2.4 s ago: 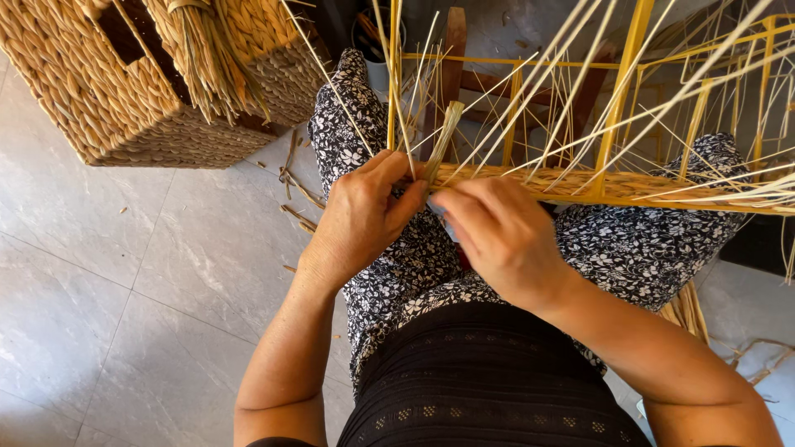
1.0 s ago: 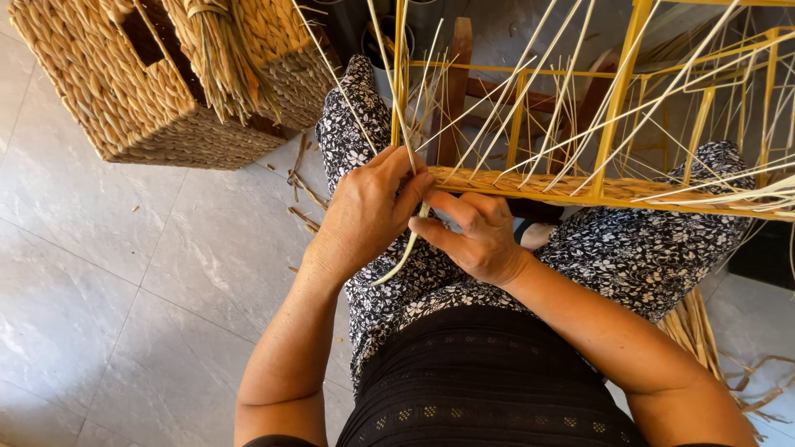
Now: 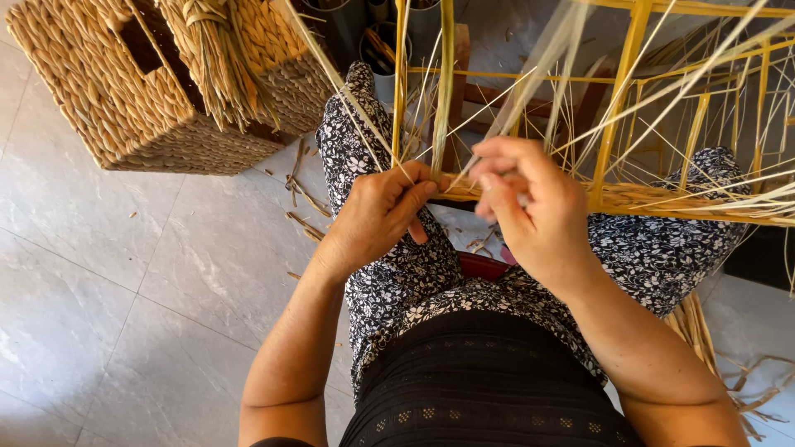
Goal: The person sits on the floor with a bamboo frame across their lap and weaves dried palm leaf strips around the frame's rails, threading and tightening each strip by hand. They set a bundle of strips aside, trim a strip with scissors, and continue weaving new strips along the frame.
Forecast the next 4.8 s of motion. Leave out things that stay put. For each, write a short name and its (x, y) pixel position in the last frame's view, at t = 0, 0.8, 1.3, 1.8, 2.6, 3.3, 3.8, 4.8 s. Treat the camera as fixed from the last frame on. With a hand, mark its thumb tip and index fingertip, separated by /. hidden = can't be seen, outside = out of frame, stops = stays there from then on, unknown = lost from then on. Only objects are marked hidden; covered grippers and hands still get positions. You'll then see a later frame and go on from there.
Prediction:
flat dried palm leaf strip: (445, 93) (469, 103) (483, 141) (461, 150) (463, 148) (470, 265) (514, 270) (466, 97)
left hand: (431, 185)/(437, 185) (430, 189)/(446, 185) (430, 199)/(442, 188) (448, 200)/(435, 188) (438, 188)/(438, 191) (440, 182)/(435, 190) (444, 190)/(462, 180) (435, 209)/(429, 175)
right hand: (490, 175)/(484, 148) (457, 89)/(447, 82) (470, 112)/(464, 107) (450, 136)/(451, 133) (467, 204)/(465, 192) (488, 240)/(468, 233) (492, 283)/(487, 265) (477, 54)/(456, 52)

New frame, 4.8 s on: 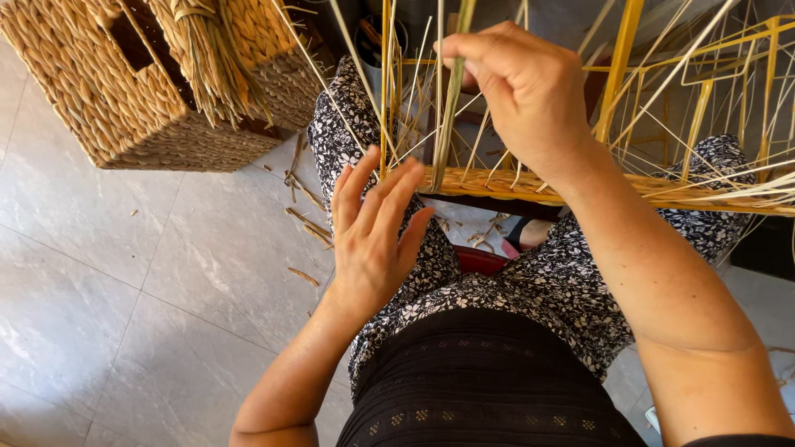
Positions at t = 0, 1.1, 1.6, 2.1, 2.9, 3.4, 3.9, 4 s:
flat dried palm leaf strip: (452, 93) (452, 155) (454, 166) (457, 171) (449, 258) (468, 239) (459, 100) (454, 116)
left hand: (425, 208)/(416, 173) (433, 196)/(427, 183) (436, 189)/(432, 178) (436, 186)/(427, 182) (443, 183)/(428, 184) (441, 189)/(445, 186) (451, 183)/(438, 182) (449, 177)/(438, 177)
right hand: (463, 48)/(440, 48) (463, 129)/(446, 123) (495, 154)/(505, 130) (433, 251)/(441, 240) (456, 241)/(441, 234) (468, 261)/(465, 249) (494, 179)/(472, 165) (476, 176)/(455, 173)

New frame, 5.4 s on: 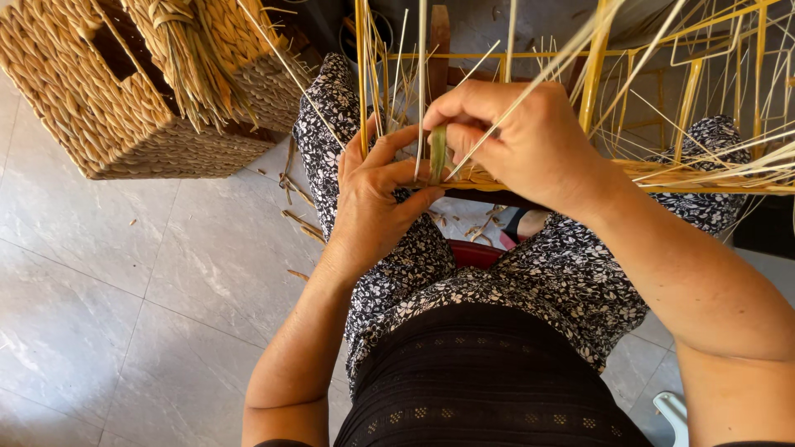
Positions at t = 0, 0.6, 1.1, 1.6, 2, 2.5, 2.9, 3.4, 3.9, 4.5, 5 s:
flat dried palm leaf strip: (439, 151) (452, 152) (448, 165) (467, 240) (454, 237) (481, 244) (453, 259) (454, 96) (451, 162) stops
left hand: (440, 195)/(441, 173) (445, 195)/(438, 174) (433, 183)/(429, 170) (436, 178)/(430, 171) (433, 177)/(428, 170) (429, 202)/(421, 184) (441, 177)/(437, 174) (453, 177)/(439, 172) (446, 194)/(438, 178) (449, 188)/(436, 169) (441, 190)/(438, 179)
right hand: (444, 131)/(434, 118) (450, 135)/(442, 129) (486, 164)/(493, 148) (482, 303)/(475, 290) (459, 231)/(448, 222) (482, 251)/(460, 244) (446, 268)/(438, 255) (457, 116)/(443, 97) (457, 144)/(448, 137) (459, 131)/(448, 123) (464, 137)/(451, 137)

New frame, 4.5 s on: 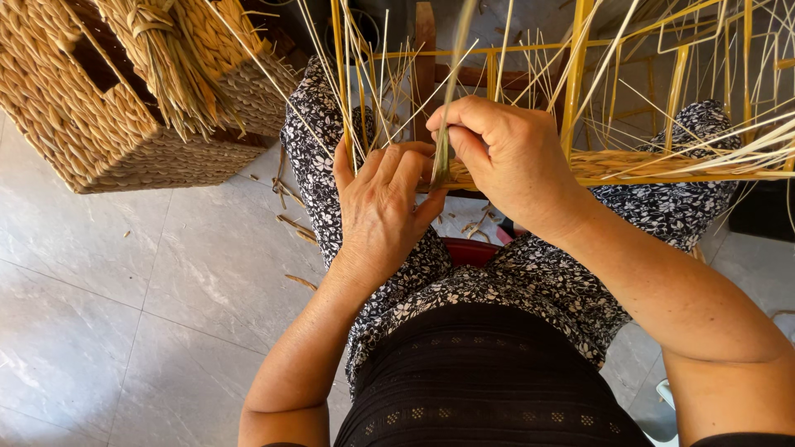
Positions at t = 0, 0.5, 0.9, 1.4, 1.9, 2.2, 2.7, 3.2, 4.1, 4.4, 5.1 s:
flat dried palm leaf strip: (442, 156) (443, 160) (448, 166) (467, 241) (491, 226) (450, 197) (437, 169) (462, 129) (463, 153) (458, 167) (459, 167)
left hand: (442, 188)/(428, 169) (433, 190)/(429, 178) (436, 177)/(429, 175) (438, 175)/(427, 176) (434, 181)/(450, 164) (444, 194)/(450, 170) (443, 176)/(439, 166) (455, 168)/(450, 165) (451, 194)/(440, 172) (453, 194)/(443, 171) (443, 170)/(442, 168)
right hand: (449, 128)/(437, 121) (454, 134)/(441, 135) (480, 186)/(480, 171) (483, 275)/(475, 267) (471, 234)/(465, 226) (476, 215)/(470, 200) (461, 182)/(457, 166) (474, 141)/(448, 135) (470, 140)/(459, 132) (466, 162)/(459, 160) (465, 209)/(468, 204)

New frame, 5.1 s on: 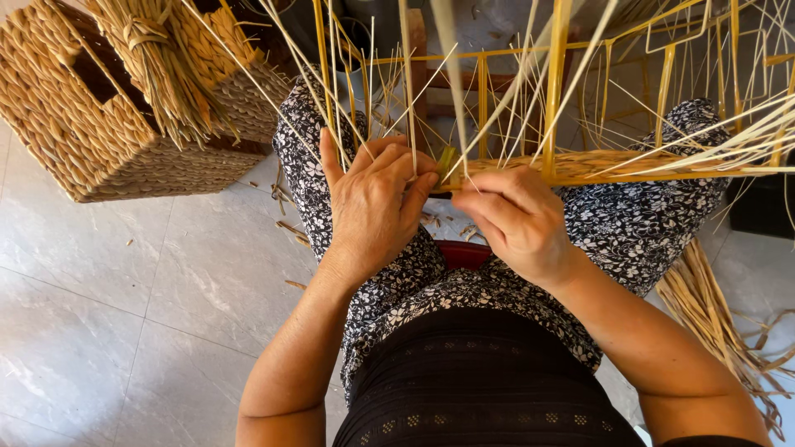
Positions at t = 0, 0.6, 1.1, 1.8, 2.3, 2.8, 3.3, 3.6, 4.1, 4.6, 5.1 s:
flat dried palm leaf strip: (447, 168) (480, 224) (460, 228) (462, 173) (453, 167) (453, 168) (455, 168) (458, 179) (462, 174) (470, 216) (463, 193)
left hand: (431, 171)/(431, 169) (439, 178)/(437, 170) (442, 194)/(444, 179) (445, 161)/(434, 165) (453, 195)/(439, 169) (452, 190)/(442, 177) (445, 189)/(437, 173) (448, 181)/(438, 176) (454, 176)/(443, 171) (454, 175)/(439, 174) (460, 193)/(455, 169)
right hand: (456, 210)/(457, 205) (468, 232)/(463, 219) (454, 254)/(451, 238) (477, 161)/(463, 161) (467, 143)/(458, 137) (468, 146)/(458, 143) (471, 147)/(460, 142) (467, 166)/(463, 167) (468, 206)/(468, 200) (471, 221)/(462, 213) (479, 209)/(473, 200)

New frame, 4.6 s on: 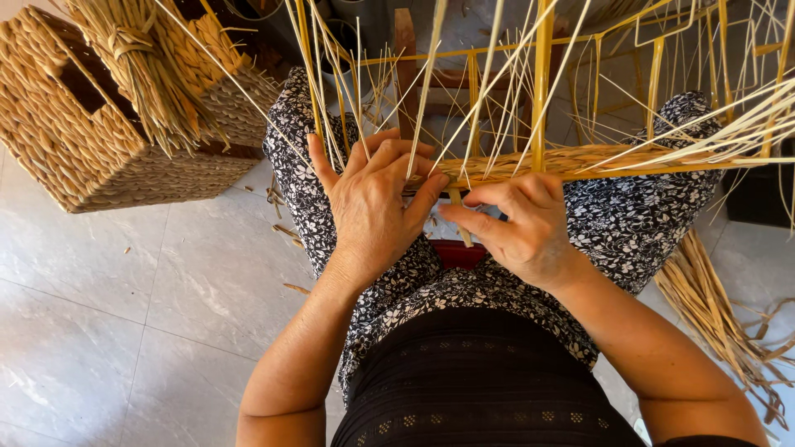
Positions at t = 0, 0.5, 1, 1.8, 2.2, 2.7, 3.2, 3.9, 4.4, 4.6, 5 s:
yellow basket frame with thin reed spokes: (540, 97) (539, 96) (540, 96) (544, 93) (539, 96) (540, 95) (540, 96) (542, 93) (541, 92) (540, 93) (541, 77)
flat dried palm leaf strip: (461, 217) (452, 195) (450, 170) (458, 162) (456, 166) (454, 171) (454, 175) (460, 180) (469, 211) (466, 205) (474, 174)
left hand: (443, 177)/(428, 176) (449, 194)/(444, 171) (447, 165)/(434, 155) (458, 193)/(441, 160) (462, 188)/(444, 179) (458, 191)/(445, 175) (457, 191)/(443, 169) (449, 175)/(448, 170) (456, 173)/(464, 174) (457, 193)/(460, 178) (464, 172)/(453, 168)
right hand: (462, 221)/(452, 214) (469, 210)/(462, 202) (467, 161)/(450, 156) (465, 150)/(464, 143) (466, 158)/(465, 153) (470, 164)/(470, 159) (466, 171)/(469, 167) (484, 203)/(472, 199) (477, 231)/(481, 231) (470, 221)/(474, 220) (495, 184)/(498, 133)

